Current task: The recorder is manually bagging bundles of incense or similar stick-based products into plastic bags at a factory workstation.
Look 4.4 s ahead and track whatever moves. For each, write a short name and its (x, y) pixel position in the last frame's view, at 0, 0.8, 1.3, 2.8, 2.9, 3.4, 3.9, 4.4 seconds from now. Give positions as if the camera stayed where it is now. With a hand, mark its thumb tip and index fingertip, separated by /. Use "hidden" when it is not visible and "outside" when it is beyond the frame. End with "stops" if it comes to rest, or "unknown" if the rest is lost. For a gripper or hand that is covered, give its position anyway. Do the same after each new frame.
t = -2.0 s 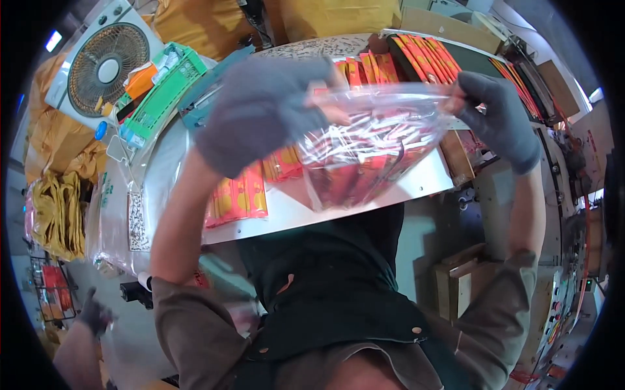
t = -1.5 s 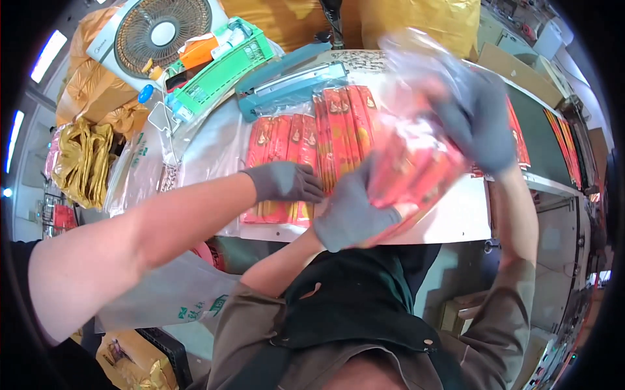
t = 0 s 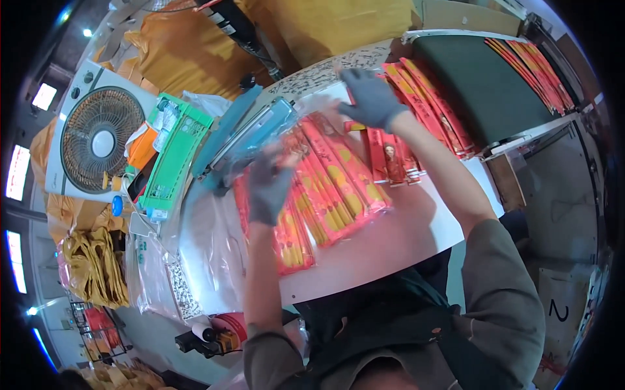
bundle of red incense packets: (415, 117) (425, 234) (470, 208) (378, 310) (379, 308) (377, 309) (389, 307) (402, 300)
clear plastic bag: hidden hidden hidden (229, 266) (231, 258) (234, 253) (233, 258) (299, 235)
left hand: (290, 161)/(279, 152) (418, 251)/(409, 220) (437, 282)/(452, 219) (206, 280)/(203, 275) (206, 282)/(202, 278) (207, 269)/(204, 267) (224, 250)/(234, 248) (335, 243)/(329, 247)
right hand: (333, 104)/(336, 67) (441, 249)/(439, 213) (452, 256)/(462, 159) (363, 246)/(360, 245) (367, 243)/(364, 240) (361, 243)/(358, 241) (367, 240)/(359, 240) (354, 242)/(348, 240)

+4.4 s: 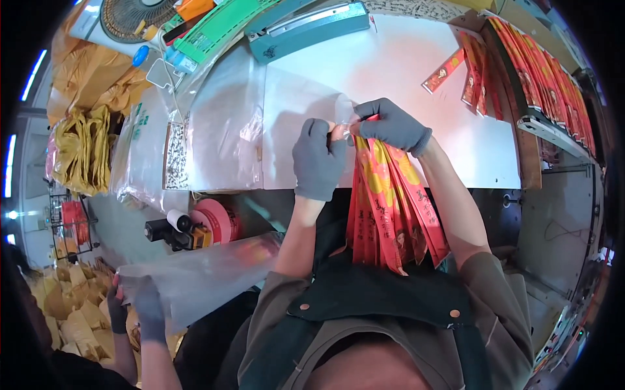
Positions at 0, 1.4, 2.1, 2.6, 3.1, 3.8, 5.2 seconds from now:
bundle of red incense packets: (391, 203) (383, 200) (385, 200) (386, 203) (393, 199) (378, 191) (350, 86)
clear plastic bag: (305, 107) (301, 127) (308, 132) (304, 120) (303, 115) (371, 164) (345, 75)
left hand: (338, 127)/(331, 130) (311, 163)/(314, 160) (313, 155)/(310, 158) (323, 140)/(316, 144) (279, 116)/(278, 126) (372, 241)/(351, 242) (332, 46)/(331, 47)
right hand: (357, 132)/(351, 132) (340, 137)/(331, 138) (336, 139)/(330, 140) (342, 139)/(334, 138) (368, 134)/(365, 137) (404, 224)/(399, 196) outside

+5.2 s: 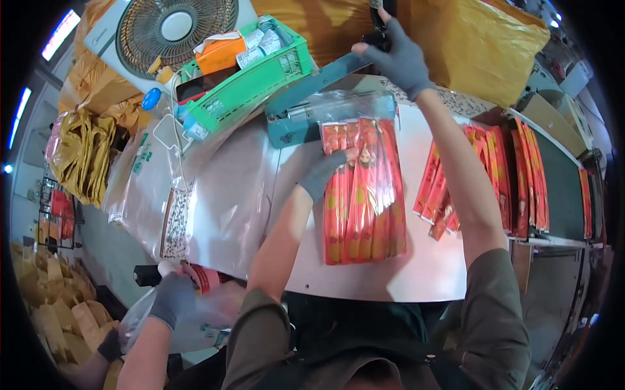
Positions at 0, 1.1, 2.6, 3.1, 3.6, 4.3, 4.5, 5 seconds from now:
bundle of red incense packets: (363, 190) (339, 198) stops
clear plastic bag: (361, 178) (338, 192) stops
bundle of red incense packets: (474, 175) (453, 173) (426, 292) (375, 308) (371, 306) (375, 310) stops
clear plastic bag: hidden hidden hidden (224, 212) (237, 210) (242, 211) (254, 248) (247, 223)
left hand: (356, 151)/(354, 147) (411, 162)/(401, 148) (437, 316)/(432, 240) (279, 238)/(282, 222) (220, 226)/(221, 217) (218, 224)/(214, 218) (214, 342)/(211, 332) (308, 213)/(306, 213)
right hand: (361, 51)/(379, 19) (483, 157)/(503, 154) (443, 311)/(468, 247) (368, 259)/(362, 260) (364, 257)/(358, 258) (369, 260)/(363, 259) (376, 256)/(370, 256) (373, 257)/(368, 258)

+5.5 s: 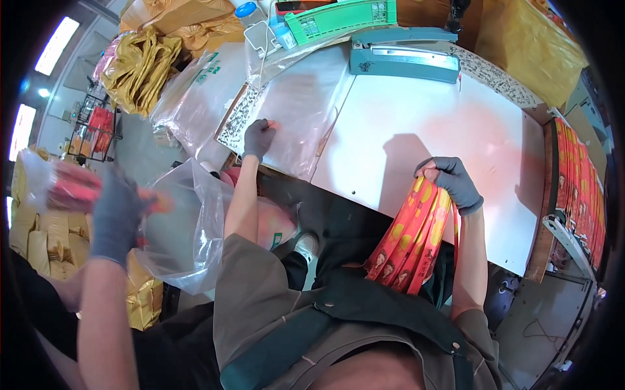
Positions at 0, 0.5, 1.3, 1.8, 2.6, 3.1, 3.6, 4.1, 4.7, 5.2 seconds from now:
bundle of red incense packets: (412, 234) (418, 236) (427, 237) (415, 225) (516, 164) (441, 138) (425, 109) (410, 119) (402, 125) (402, 125)
clear plastic bag: (303, 117) (390, 129) (409, 143) (419, 201) (518, 157) (442, 125) (425, 100) (413, 111) (408, 117) (408, 117)
bundle of red incense packets: hidden (525, 158) (525, 158) (525, 158) (525, 158) (525, 158) (525, 158) (525, 158) (524, 157) (500, 150)
teal heat sealer arm: (405, 35) (405, 35) (405, 35) (405, 35) (412, 38) (416, 40) (402, 52) (411, 46) (412, 38) (412, 38)
left hand: (275, 125)/(271, 125) (402, 172)/(401, 167) (431, 208)/(425, 202) (391, 265)/(373, 257) (494, 107)/(503, 92) (436, 110)/(435, 103) (402, 82)/(402, 80) (388, 98)/(390, 97) (479, 130)/(476, 118) (494, 127)/(487, 111)
right hand: (425, 173)/(418, 176) (413, 173)/(408, 168) (434, 177)/(427, 149) (421, 268)/(431, 240) (503, 153)/(518, 116) (448, 39)/(469, 26) (442, 41)/(451, 47) (451, 56)/(463, 45) (550, 154)/(557, 157) (524, 145)/(539, 138)

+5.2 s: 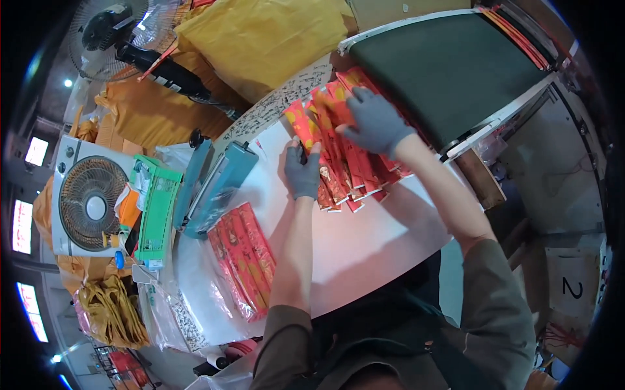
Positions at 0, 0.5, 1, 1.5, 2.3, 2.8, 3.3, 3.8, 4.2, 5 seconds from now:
bundle of red incense packets: (344, 146) (338, 169) (346, 241) (312, 251) (335, 312) (337, 312) (344, 310) stops
left hand: (313, 145)/(298, 137) (328, 169)/(319, 155) (353, 305)/(338, 269) (320, 307)/(262, 228) (212, 311)/(210, 307) (210, 310)/(208, 307) (210, 309)/(207, 309) (210, 308)/(210, 309) stops
right hand: (348, 122)/(353, 92) (332, 164)/(354, 130) (357, 308)/(359, 235) (314, 333)/(308, 181) (284, 286)/(283, 287) (283, 287)/(284, 287) (293, 280)/(292, 283) stops

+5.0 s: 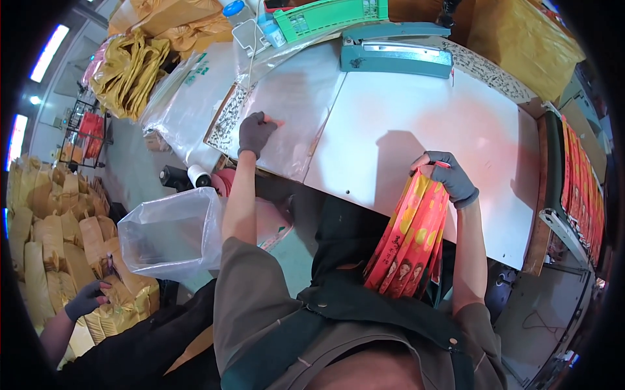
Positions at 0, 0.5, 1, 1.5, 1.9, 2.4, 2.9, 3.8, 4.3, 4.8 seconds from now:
bundle of red incense packets: (408, 234) (408, 234) (415, 234) (414, 225) (412, 235) (410, 220) (411, 225) (389, 224) (404, 218) (470, 235)
clear plastic bag: (293, 115) (367, 128) (381, 121) (396, 126) (399, 140) (400, 187) (408, 204) (391, 203) (406, 196) (472, 217)
single red incense packet: hidden hidden hidden hidden hidden (462, 311) (462, 311) (462, 311) (479, 310) (486, 309)
left hand: (276, 124)/(270, 124) (381, 167)/(383, 163) (390, 148)/(387, 148) (391, 156)/(393, 160) (418, 197)/(412, 194) (390, 262)/(368, 256) (386, 279)/(367, 272) (399, 102)/(386, 107) (425, 112)/(412, 113) (475, 155)/(463, 165)
right hand: (420, 170)/(413, 172) (400, 169)/(397, 164) (422, 173)/(416, 163) (437, 163)/(415, 147) (427, 164)/(420, 140) (422, 258)/(423, 226) (422, 271)/(428, 244) (515, 272)/(504, 274) (467, 248)/(469, 252) (489, 327)/(491, 320)

